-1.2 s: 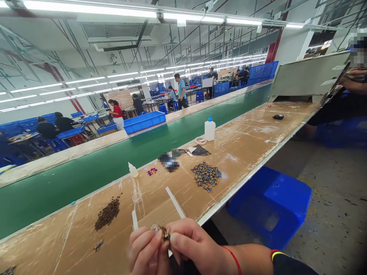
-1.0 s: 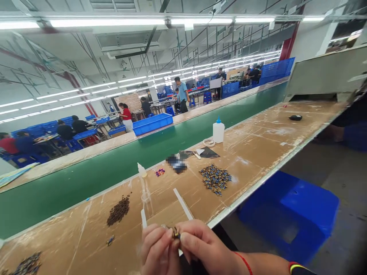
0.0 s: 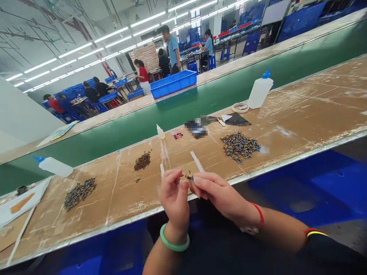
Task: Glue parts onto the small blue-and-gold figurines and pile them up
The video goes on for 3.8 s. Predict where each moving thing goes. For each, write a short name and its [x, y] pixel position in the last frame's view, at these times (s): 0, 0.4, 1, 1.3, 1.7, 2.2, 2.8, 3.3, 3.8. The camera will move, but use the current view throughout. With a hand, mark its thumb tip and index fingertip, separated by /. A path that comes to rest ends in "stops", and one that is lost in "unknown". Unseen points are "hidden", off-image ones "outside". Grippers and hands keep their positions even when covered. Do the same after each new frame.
blue-and-gold figurine: [189, 176] [190, 174] [190, 165] [193, 155] [217, 160] hidden hidden hidden hidden
blue-and-gold figurine: [138, 180] [138, 180] [138, 180] [138, 180] [138, 180] [138, 180] [152, 179] [173, 177] [189, 179]
left hand: [184, 180]/[182, 171] [188, 176]/[186, 175] [181, 175]/[178, 164] [167, 172]/[164, 169] [155, 173]/[151, 173] [134, 187]/[132, 187] [140, 180]/[137, 182] [167, 176]/[169, 179] [189, 182]/[183, 172]
right hand: [191, 176]/[202, 196] [191, 171]/[197, 186] [194, 166]/[193, 169] [198, 156]/[198, 160] [221, 159]/[223, 167] [222, 161]/[226, 164] [224, 163]/[224, 165] [187, 179]/[184, 176] [193, 180]/[189, 178]

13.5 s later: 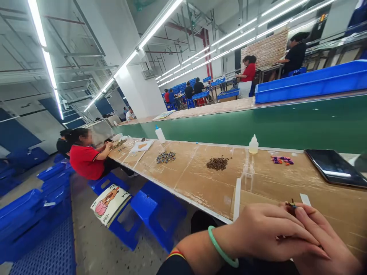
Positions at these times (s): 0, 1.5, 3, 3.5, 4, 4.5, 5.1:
blue-and-gold figurine: [291, 206] [297, 216] [310, 210] [311, 207] [313, 204] [308, 203] [307, 200]
left hand: [331, 257]/[314, 245] [338, 269]/[309, 261] unknown
right hand: [294, 211]/[288, 210] [309, 216]/[293, 216] [336, 211]/[308, 215] unknown

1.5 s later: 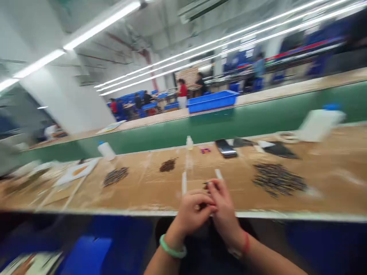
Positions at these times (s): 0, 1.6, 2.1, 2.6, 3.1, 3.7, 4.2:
blue-and-gold figurine: [206, 186] [211, 179] [212, 177] [213, 174] [212, 175] [212, 174] [211, 168]
right hand: [207, 182]/[207, 187] [217, 174]/[213, 183] unknown

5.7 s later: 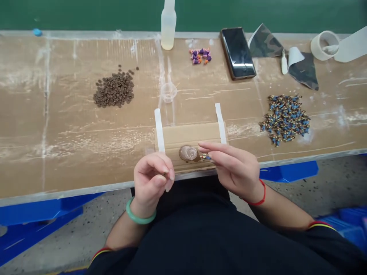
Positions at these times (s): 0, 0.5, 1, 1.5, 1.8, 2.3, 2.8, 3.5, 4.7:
blue-and-gold figurine: [205, 157] [197, 158] [194, 157] [194, 158] [194, 158] [194, 158] [193, 158] [229, 156] hidden
small brown disc part: [166, 176] [162, 170] [159, 170] [156, 167] [157, 167] [156, 167] [156, 167] [166, 170] hidden
left hand: [164, 178]/[167, 178] [162, 175]/[166, 174] [158, 174]/[161, 174] [157, 172]/[160, 173] [157, 171]/[160, 172] [158, 172]/[160, 173] [158, 172]/[160, 172] [170, 178]/[170, 175] unknown
right hand: [213, 157]/[202, 163] [206, 156]/[196, 163] [203, 156]/[196, 162] [201, 156]/[195, 163] [202, 156]/[195, 162] [203, 156]/[193, 163] [202, 157]/[193, 163] [229, 156]/[225, 157] unknown

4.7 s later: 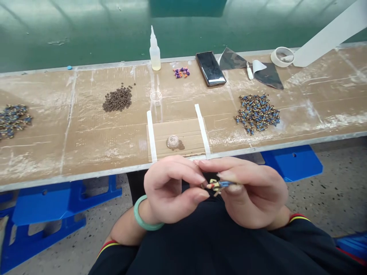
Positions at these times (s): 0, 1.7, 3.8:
blue-and-gold figurine: [219, 186] [209, 189] [226, 188]
small brown disc part: [205, 184] [199, 187] [216, 187]
left hand: [214, 198]/[202, 191] [199, 202]/[205, 184] [212, 197]/[227, 183]
right hand: [222, 188]/[220, 180] [205, 199]/[208, 208] unknown

